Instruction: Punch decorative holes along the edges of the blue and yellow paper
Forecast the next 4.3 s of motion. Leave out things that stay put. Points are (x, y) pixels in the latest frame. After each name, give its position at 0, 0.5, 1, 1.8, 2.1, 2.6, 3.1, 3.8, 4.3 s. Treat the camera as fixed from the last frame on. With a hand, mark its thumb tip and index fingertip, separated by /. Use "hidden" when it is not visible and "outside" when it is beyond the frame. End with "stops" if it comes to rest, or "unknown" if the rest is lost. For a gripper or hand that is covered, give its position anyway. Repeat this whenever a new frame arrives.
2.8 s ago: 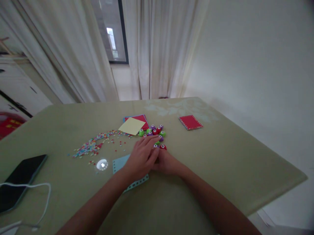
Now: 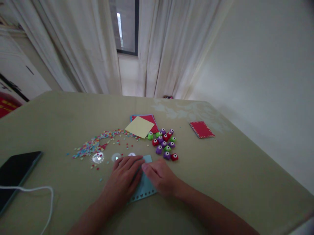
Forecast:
light blue paper square: (140, 178) (140, 178) (140, 178) (140, 178) (154, 211) stops
purple craft punch: (155, 171) (154, 171) (158, 165) (165, 157) hidden hidden hidden hidden hidden
bunch of colorful craft punches: (164, 142) (164, 142) (164, 142) (164, 142) (164, 143) (164, 144) (163, 143) (165, 152) (134, 157)
left hand: (139, 169)/(146, 162) (140, 171)/(146, 163) (142, 173)/(143, 158) (143, 178)/(146, 167) (155, 193)/(161, 187) (162, 163)/(161, 142) (164, 148)/(164, 137) (170, 153)/(169, 142) (142, 157)/(141, 145)
right hand: (141, 163)/(154, 175) (154, 172)/(150, 167) (158, 168)/(154, 161) (162, 158)/(161, 145) (160, 156)/(165, 140) (175, 136)/(170, 129) (159, 129)/(159, 124) (158, 138)/(159, 132) (128, 145)/(128, 145)

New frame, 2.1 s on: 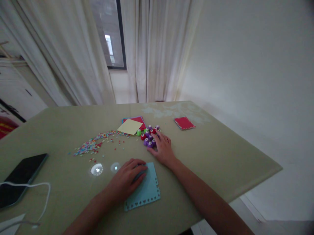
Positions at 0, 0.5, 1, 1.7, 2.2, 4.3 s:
bunch of colorful craft punches: (151, 136) (150, 137) (151, 138) (152, 144) (126, 151) (107, 156)
left hand: (142, 172)/(148, 168) (149, 152)/(147, 136) (151, 142)/(151, 132) (157, 144)/(155, 135) (132, 150)/(131, 141) unknown
right hand: (148, 147)/(151, 134) (157, 129)/(154, 125) (146, 126)/(146, 122) (146, 133)/(146, 129) (119, 140)/(120, 142) (133, 136)/(135, 131)

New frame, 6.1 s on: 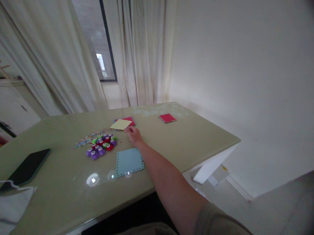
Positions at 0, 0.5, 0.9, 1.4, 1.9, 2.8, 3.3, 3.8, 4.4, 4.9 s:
light blue paper square: (130, 161) (130, 161) (130, 161) (132, 160) (132, 158) (124, 153) (126, 154) (125, 151) stops
purple craft punch: hidden hidden hidden hidden (113, 140) (139, 138) (137, 139) (136, 139) (135, 140) (134, 141)
right hand: (124, 129)/(126, 127) (124, 129)/(126, 126) (122, 131)/(123, 128) (128, 134)/(130, 138) (128, 136)/(128, 138) (140, 141)/(137, 137) (139, 142)/(135, 139) (138, 142)/(135, 138) (137, 144)/(134, 139) (135, 143)/(131, 141)

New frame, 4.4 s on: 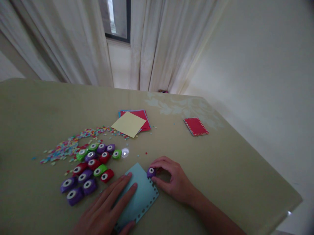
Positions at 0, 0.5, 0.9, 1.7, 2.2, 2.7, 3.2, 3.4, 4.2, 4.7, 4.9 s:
purple craft punch: (152, 173) (150, 176) (150, 177) (150, 178) (151, 179) (151, 179) hidden hidden hidden (164, 143) (164, 142)
left hand: (129, 213)/(136, 186) (124, 213)/(139, 188) (123, 214)/(137, 189) (124, 213)/(138, 187) (123, 214)/(137, 188) (123, 214)/(138, 188) (165, 199)/(176, 164) (180, 186)/(188, 151) (163, 176)/(168, 154) (139, 201)/(139, 179) (139, 208)/(142, 182)
right hand: (153, 179)/(149, 169) (151, 179)/(144, 172) (153, 179)/(145, 174) (153, 180)/(146, 176) (154, 181)/(146, 175) (154, 179)/(152, 171) (147, 174)/(146, 169) (149, 163)/(145, 148) (151, 174)/(156, 170) (163, 142)/(165, 146) (138, 156)/(134, 151)

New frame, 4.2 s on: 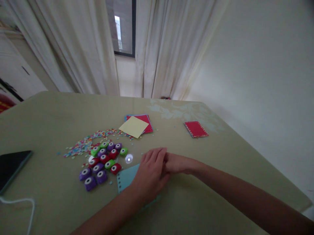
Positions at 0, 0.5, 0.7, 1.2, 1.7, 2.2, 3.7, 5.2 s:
green craft punch: (124, 152) (124, 152) (124, 152) (157, 154) (159, 163) (155, 169) (155, 169) hidden
left hand: (164, 171)/(168, 151) (143, 193)/(143, 173) (143, 199)/(146, 176) (142, 196)/(144, 173) (140, 199)/(147, 174) (142, 197)/(145, 171) (141, 198)/(146, 172) (171, 180)/(179, 153)
right hand: (153, 169)/(158, 166) (164, 142)/(166, 146) (143, 153)/(138, 149) (157, 156)/(155, 154) (160, 167)/(157, 160) (154, 174)/(152, 166) (155, 172)/(151, 164) unknown

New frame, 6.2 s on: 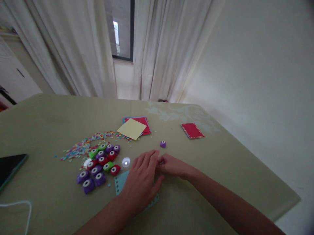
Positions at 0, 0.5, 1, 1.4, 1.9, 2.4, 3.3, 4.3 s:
light blue paper square: (136, 190) (138, 197) (137, 206) (134, 188) stops
red craft punch: (115, 170) (115, 170) (128, 167) (154, 163) (147, 167) (145, 168) (146, 169) hidden
left hand: (161, 174)/(165, 153) (141, 202)/(144, 178) (141, 217)/(145, 185) (135, 196)/(137, 172) (135, 198)/(138, 173) (135, 201)/(140, 173) (135, 200)/(140, 172) (165, 174)/(174, 150)

